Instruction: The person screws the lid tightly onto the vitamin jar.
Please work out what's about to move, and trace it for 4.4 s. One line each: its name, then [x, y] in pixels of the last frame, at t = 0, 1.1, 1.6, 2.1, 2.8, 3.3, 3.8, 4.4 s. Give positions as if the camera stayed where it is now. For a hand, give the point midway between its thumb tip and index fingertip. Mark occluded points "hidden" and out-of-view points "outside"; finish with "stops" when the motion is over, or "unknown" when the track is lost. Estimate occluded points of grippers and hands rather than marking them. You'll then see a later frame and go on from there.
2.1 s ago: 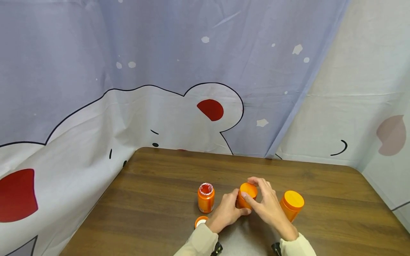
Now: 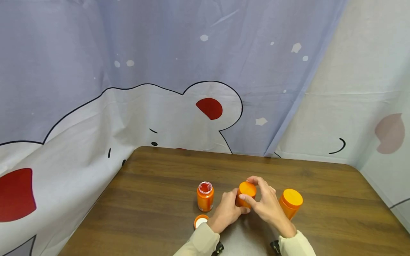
grey-topped orange lid with white liner: [201, 221] [201, 221] [201, 221] [200, 223] [203, 209] [207, 189] stops
left hand: [246, 201] [232, 201] [206, 186] [208, 190] [207, 192] stops
right hand: [243, 188] [242, 187] [204, 220] [195, 229] [197, 208] [206, 192] [204, 185] [205, 185]

